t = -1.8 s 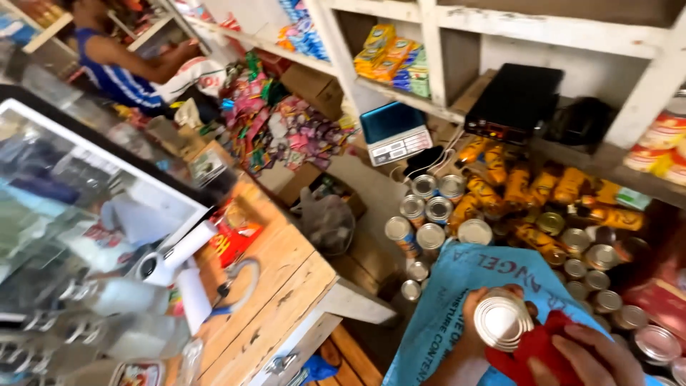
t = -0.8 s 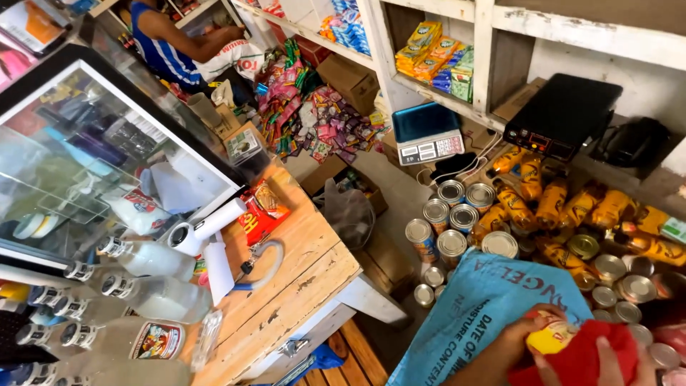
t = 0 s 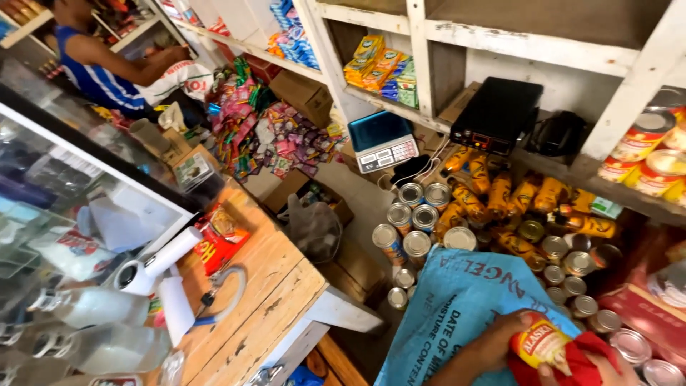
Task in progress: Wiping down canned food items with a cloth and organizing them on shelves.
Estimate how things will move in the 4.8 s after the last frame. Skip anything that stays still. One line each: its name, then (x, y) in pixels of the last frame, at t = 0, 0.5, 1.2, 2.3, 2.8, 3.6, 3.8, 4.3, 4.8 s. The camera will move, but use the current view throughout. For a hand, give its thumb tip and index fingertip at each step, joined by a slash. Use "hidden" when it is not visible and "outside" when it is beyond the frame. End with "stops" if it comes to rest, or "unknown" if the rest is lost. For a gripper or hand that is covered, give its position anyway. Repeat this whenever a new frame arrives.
yellow and red labeled can: (542, 343) (571, 347) (551, 330) (507, 343) (508, 332) (498, 319) (501, 326) (522, 320) (515, 332)
red cloth: (573, 362) (606, 368) (627, 383) (538, 372) (531, 366) (529, 338) (531, 344) (525, 364) outside
left hand: (530, 325)/(547, 323) (537, 329)/(552, 318) (520, 324)/(530, 315) (497, 338)/(517, 322) (500, 315)/(524, 318) (489, 307)/(510, 305) (491, 312)/(513, 312) (514, 324)/(530, 313) (501, 314)/(512, 312)
right hand: (555, 368)/(577, 353) (598, 361)/(611, 339) (590, 377)/(607, 362) (546, 335)/(562, 321) (541, 333)/(556, 318) (528, 311)/(552, 299) (522, 334)/(549, 321) (526, 342)/(555, 329) (530, 380)/(552, 360)

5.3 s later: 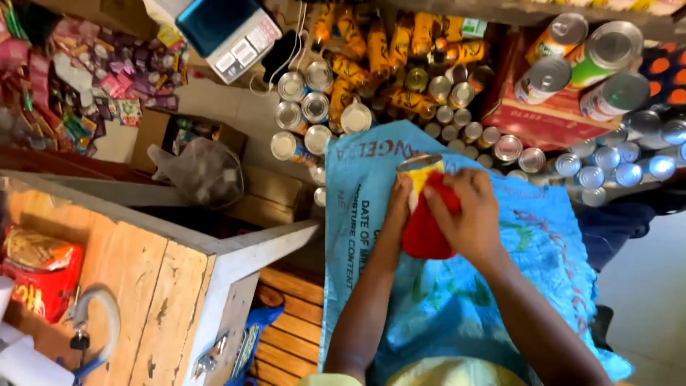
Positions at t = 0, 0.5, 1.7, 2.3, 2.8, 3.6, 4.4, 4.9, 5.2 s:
yellow and red labeled can: (419, 180) (425, 190) (422, 183) (425, 205) (419, 199) (423, 197) (416, 224) (372, 270) (357, 273)
red cloth: (429, 220) (429, 241) (436, 210) (453, 208) (443, 204) (456, 206) (437, 234) (402, 282) (396, 280)
left hand: (411, 171)/(411, 178) (415, 173)/(411, 153) (421, 184)/(427, 165) (402, 184)/(420, 174) (402, 171)/(426, 173) (404, 188)/(416, 179) (414, 217)/(422, 189) (366, 280)/(380, 244) (339, 285)/(361, 229)
right hand: (427, 192)/(444, 181) (428, 221)/(444, 210) (435, 174)/(445, 161) (442, 183)/(444, 176) (429, 173)/(434, 162) (442, 193)/(450, 181) (426, 218)/(426, 192) (384, 273)/(378, 246) (398, 271)/(389, 242)

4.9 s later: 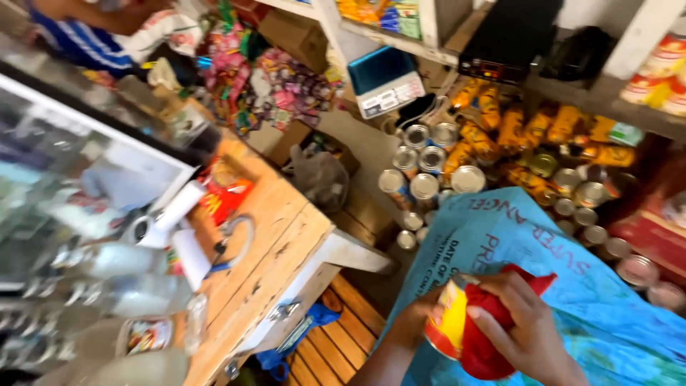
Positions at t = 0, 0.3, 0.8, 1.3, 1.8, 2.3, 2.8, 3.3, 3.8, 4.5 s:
yellow and red labeled can: (450, 318) (439, 311) (456, 329) (474, 326) (475, 315) (483, 319) (492, 315) (491, 303) (489, 310) (484, 303)
red cloth: (491, 332) (482, 331) (499, 319) (518, 314) (508, 317) (518, 325) (523, 318) (524, 319) (516, 325) (496, 340)
left hand: (442, 324)/(466, 299) (420, 312)/(456, 274) (448, 319)/(474, 299) (468, 358)/(491, 287) (468, 329)/(473, 264) (476, 341)/(480, 266) (486, 332)/(484, 273) (487, 318)/(485, 269) (486, 318)/(487, 275) (483, 316)/(476, 266)
right hand: (475, 317)/(477, 289) (488, 323)/(487, 292) (468, 331)/(483, 308) (511, 332)/(515, 317) (502, 335)/(521, 287) (508, 347)/(524, 287) (519, 335)/(523, 277) (517, 324)/(543, 300) (504, 328)/(525, 313) (482, 350)/(501, 339)

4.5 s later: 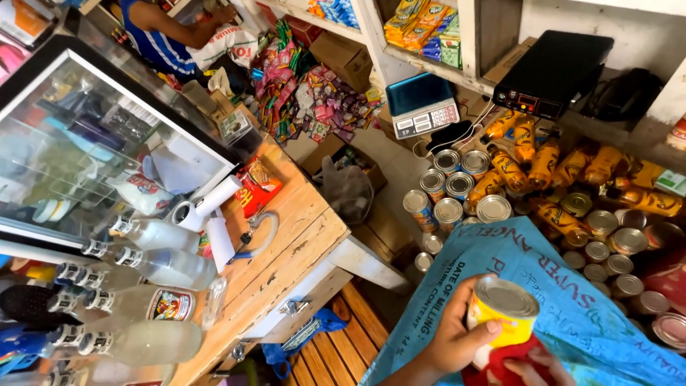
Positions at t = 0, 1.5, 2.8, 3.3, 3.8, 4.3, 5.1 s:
yellow and red labeled can: (499, 318) (520, 330) (498, 319) (502, 321) (497, 316) (519, 326) (576, 348)
red cloth: (510, 365) (547, 350) hidden hidden (521, 347) (551, 358) outside
left hand: (496, 331)/(494, 281) (506, 336)/(514, 295) (484, 325)/(493, 291) (485, 328)/(494, 294) (480, 325)/(489, 291) (510, 344)/(515, 304) (577, 365)/(577, 310)
right hand: (494, 373)/(515, 364) (535, 364)/(550, 347) unknown

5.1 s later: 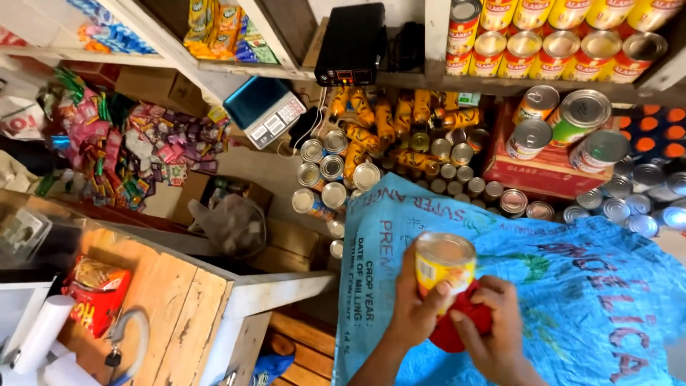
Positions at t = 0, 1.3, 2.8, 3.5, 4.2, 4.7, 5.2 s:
yellow and red labeled can: (443, 271) (470, 326) (481, 280) (457, 268) (457, 260) (439, 268) (450, 261)
red cloth: (463, 320) (504, 326) (501, 321) (525, 272) (497, 272) (482, 295) (481, 284)
left hand: (446, 286)/(432, 239) (481, 344)/(474, 275) (474, 300)/(452, 248) (439, 263)/(445, 242) (443, 253)/(449, 240) (426, 264)/(436, 254) (429, 257)/(445, 239)
right hand: (457, 315)/(474, 297) (497, 316)/(496, 300) (509, 291)/(525, 236) (546, 244)/(566, 242) (457, 296)/(457, 291) (455, 291)/(453, 283) (448, 289)/(449, 278)

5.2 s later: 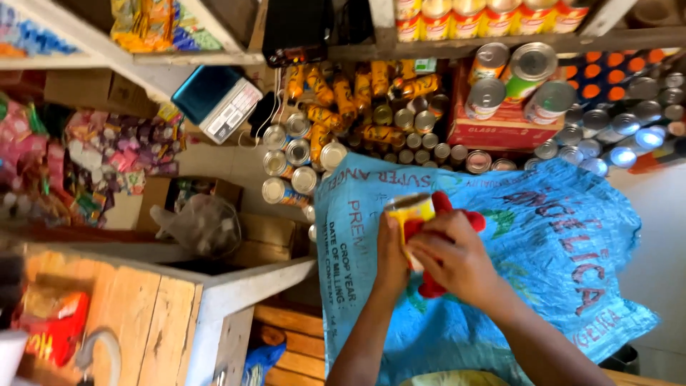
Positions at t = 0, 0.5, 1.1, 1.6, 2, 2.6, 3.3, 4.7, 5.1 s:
yellow and red labeled can: (413, 223) (410, 203) (413, 221) (429, 237) (418, 225) (413, 222) (474, 250) (431, 244) (423, 241)
red cloth: (442, 241) (445, 256) (430, 266) (457, 271) (435, 267) (434, 264) (486, 304) (473, 255) (455, 285)
left hand: (391, 222)/(406, 202) (393, 206)/(388, 180) (430, 230)/(407, 196) (440, 247)/(419, 207) (432, 236)/(410, 201) (426, 235)/(402, 196) (476, 283)/(465, 226) (407, 222)/(411, 215) (402, 220)/(405, 213)
right hand: (411, 251)/(411, 240) (442, 273)/(452, 253) (436, 241)/(445, 223) (464, 225)/(456, 200) (442, 257)/(451, 221) (434, 266)/(449, 222) (495, 214)/(454, 199) (478, 239)/(474, 232) (454, 264)/(450, 252)

